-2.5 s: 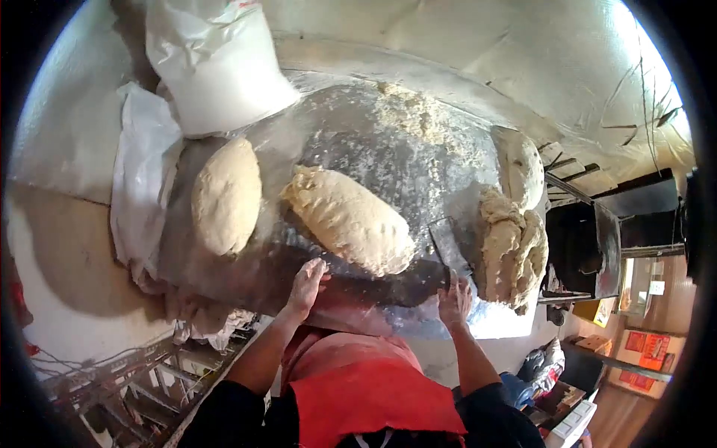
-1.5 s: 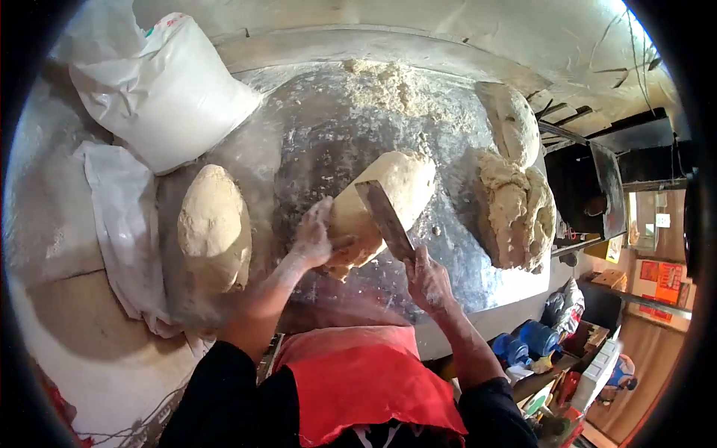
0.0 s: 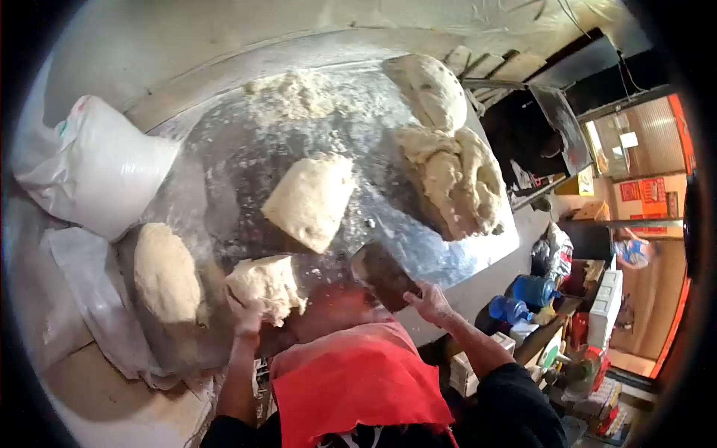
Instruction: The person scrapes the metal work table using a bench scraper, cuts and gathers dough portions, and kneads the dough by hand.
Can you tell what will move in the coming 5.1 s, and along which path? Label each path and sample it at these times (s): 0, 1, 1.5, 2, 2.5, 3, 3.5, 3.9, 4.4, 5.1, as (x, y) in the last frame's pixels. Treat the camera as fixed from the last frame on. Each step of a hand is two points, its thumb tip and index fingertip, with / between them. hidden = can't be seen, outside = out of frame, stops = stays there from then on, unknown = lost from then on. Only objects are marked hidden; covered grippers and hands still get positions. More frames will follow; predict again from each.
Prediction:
metal cleaver with wooden handle: (384, 277) (428, 260) (422, 243) (422, 243) (422, 243) (422, 243) (422, 243) (422, 243) (422, 243) (413, 243)
large smooth dough portion: (310, 202) (310, 202) (321, 199) (210, 280) (159, 285) (156, 293) (165, 290) (162, 293) (167, 289) (167, 289)
short cut dough chunk: (267, 288) (473, 183) (462, 183) stops
left hand: (258, 302)/(245, 288) (473, 192)/(443, 158) (314, 206)/(277, 184) (195, 305)/(160, 287) (142, 314)/(126, 302) (161, 288)/(134, 259) (173, 290)/(151, 265) (168, 290)/(145, 264) (160, 269)/(138, 246) (156, 270)/(134, 247)
right hand: (403, 293)/(407, 277) (445, 263)/(449, 248) (356, 222)/(354, 214) (219, 286)/(228, 269) (162, 313)/(168, 282) (130, 303)/(120, 263) (158, 315)/(136, 291) (164, 306)/(147, 277) (410, 268)/(426, 245) (426, 272)/(433, 260)

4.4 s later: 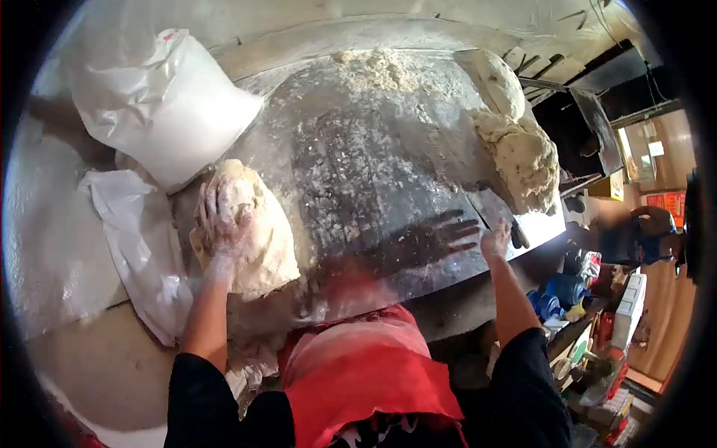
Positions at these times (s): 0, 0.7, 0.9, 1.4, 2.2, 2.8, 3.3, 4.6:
metal cleaver with wooden handle: (493, 212) (484, 213) (481, 211) (443, 237) (399, 90) (363, 117) (399, 247) (442, 80)
left hand: (247, 208)/(223, 181) (243, 208)/(220, 181) (242, 209)/(219, 183) (254, 215)/(217, 197) (251, 208)/(218, 194) (244, 207)/(212, 198) (248, 212)/(214, 200) (333, 150)/(310, 132)
right hand: (484, 234)/(498, 214) (496, 239)/(501, 230) (484, 241)/(486, 237) (480, 243)/(467, 227) (428, 99)/(429, 100) (405, 125)/(407, 123) (435, 230)/(412, 211) (431, 90)/(434, 96)

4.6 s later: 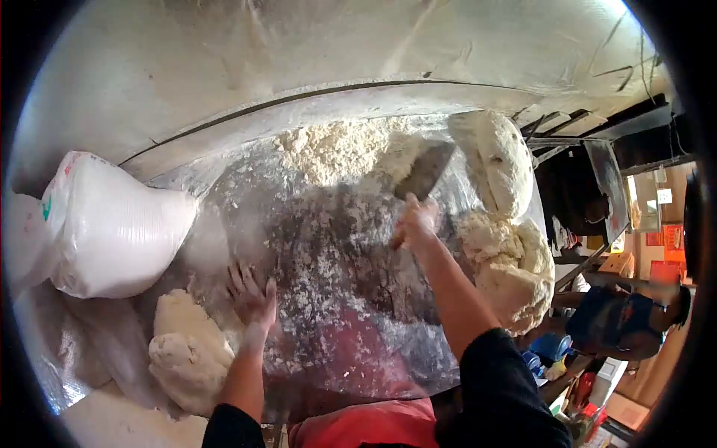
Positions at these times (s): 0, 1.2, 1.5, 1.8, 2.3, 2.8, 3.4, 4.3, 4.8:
metal cleaver with wooden handle: (423, 175) (203, 209) (236, 169) (174, 188) (260, 161) (397, 200) (409, 110) (307, 126) (230, 145)
left hand: (273, 282)/(245, 262) (214, 267)/(193, 261) (214, 268)/(193, 262) (216, 267)/(194, 260) stops
right hand: (404, 194)/(409, 201) (241, 235)/(236, 220) (252, 211)/(257, 191) (194, 215)/(199, 207) (290, 187)/(297, 184) (400, 229)/(412, 230) (446, 128)/(443, 121) (351, 129)/(343, 119) (280, 147)/(268, 135)

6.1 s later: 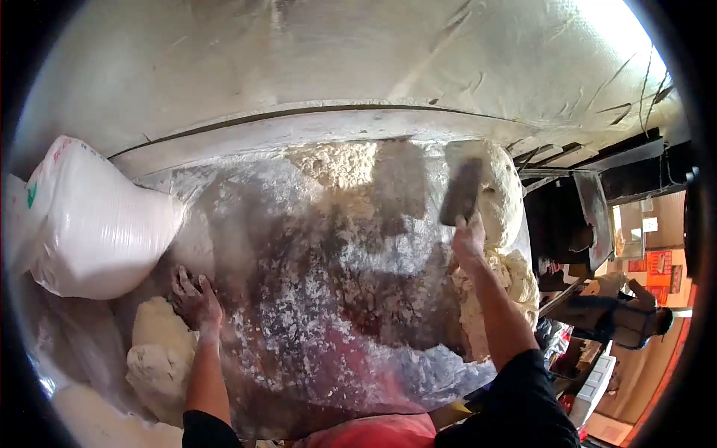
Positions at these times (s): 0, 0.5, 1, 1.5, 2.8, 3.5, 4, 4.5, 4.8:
metal cleaver with wooden handle: (462, 194) (430, 258) (347, 238) (345, 249) (281, 400) (324, 380) (312, 332) stops
left hand: (199, 278)/(180, 269) (200, 279)/(180, 269) (211, 276)/(190, 264) (188, 345)/(177, 315) (161, 373)/(138, 353) (160, 368)/(136, 352) (300, 411)/(269, 397) (464, 372)/(441, 343) (489, 334)/(469, 310)
right hand: (452, 217)/(455, 210) (411, 273)/(414, 272) (336, 291)/(342, 293) (346, 317)/(350, 316) (315, 440)/(321, 428) (355, 440)/(357, 422) (419, 419)/(427, 401) (540, 294)/(530, 296) (537, 291)/(525, 291)

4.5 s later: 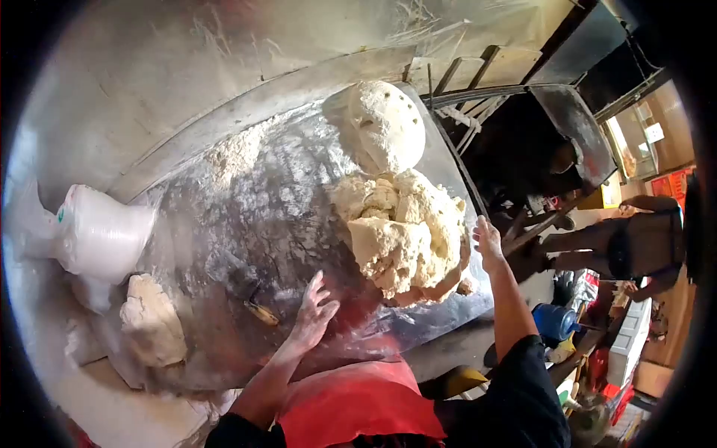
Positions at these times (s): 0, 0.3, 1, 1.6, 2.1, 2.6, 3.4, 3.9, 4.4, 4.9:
metal cleaver with wooden handle: (236, 282) (236, 282) (236, 282) hidden hidden hidden hidden hidden (196, 320) (187, 289)
short cut dough chunk: (389, 251) (391, 253) (275, 283) (240, 316) (234, 295) (245, 304) (245, 304) (245, 304) (245, 304) hidden
long ragged dough slab: (439, 226) (435, 223) (300, 257) (261, 281) (261, 281) (261, 281) hidden hidden hidden hidden
thick rough dough slab: hidden hidden (325, 268) (356, 257) (386, 246) (361, 249) (261, 283) stops
small dough scrap: hidden hidden hidden (312, 360) (312, 360) (312, 360) (312, 360) (316, 353) (313, 337) hidden
left hand: (335, 303)/(317, 275) (378, 264)/(358, 242) (253, 326)/(248, 310) (232, 332)/(212, 313) (271, 319)/(236, 288) (348, 236)/(338, 219) (219, 313)/(208, 304) (233, 331)/(210, 318) (212, 352)/(210, 353) (215, 369)/(201, 352)
right hand: (478, 217)/(471, 224) (461, 212)/(451, 216) (260, 302)/(269, 266) (357, 269)/(389, 237) (395, 250)/(398, 246) (358, 251)/(370, 233) (311, 302)/(325, 287) (300, 361)/(313, 345) (300, 341)/(299, 335) (238, 342)/(240, 320)

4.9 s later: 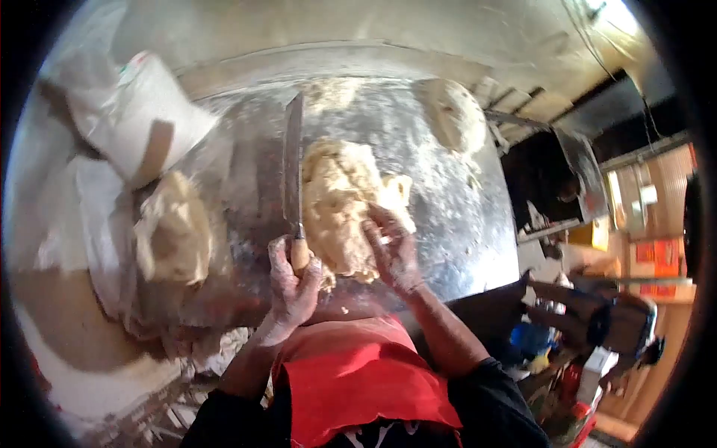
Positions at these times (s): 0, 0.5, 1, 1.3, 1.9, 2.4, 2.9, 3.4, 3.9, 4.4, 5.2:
metal cleaver with wooden handle: (294, 174) (508, 258) (442, 158) (485, 179) (446, 165) (441, 171) (477, 237) (481, 235) (480, 219) (452, 179) (430, 123)
left hand: (315, 262)/(300, 241) (365, 192)/(363, 164) (355, 185)/(361, 162) (352, 179)/(357, 160) (350, 179)/(351, 162) (352, 178)/(350, 160) (352, 177)/(354, 159) (349, 178)/(353, 159) stops
right hand: (366, 226)/(371, 206) (490, 272)/(491, 271) (439, 180)/(441, 184) (470, 196)/(471, 204) (439, 186)/(440, 192) (443, 197)/(447, 199) (466, 260)/(468, 259) (468, 254)/(470, 254) (467, 239)/(472, 242) (439, 198)/(440, 199) (442, 142)/(440, 144)

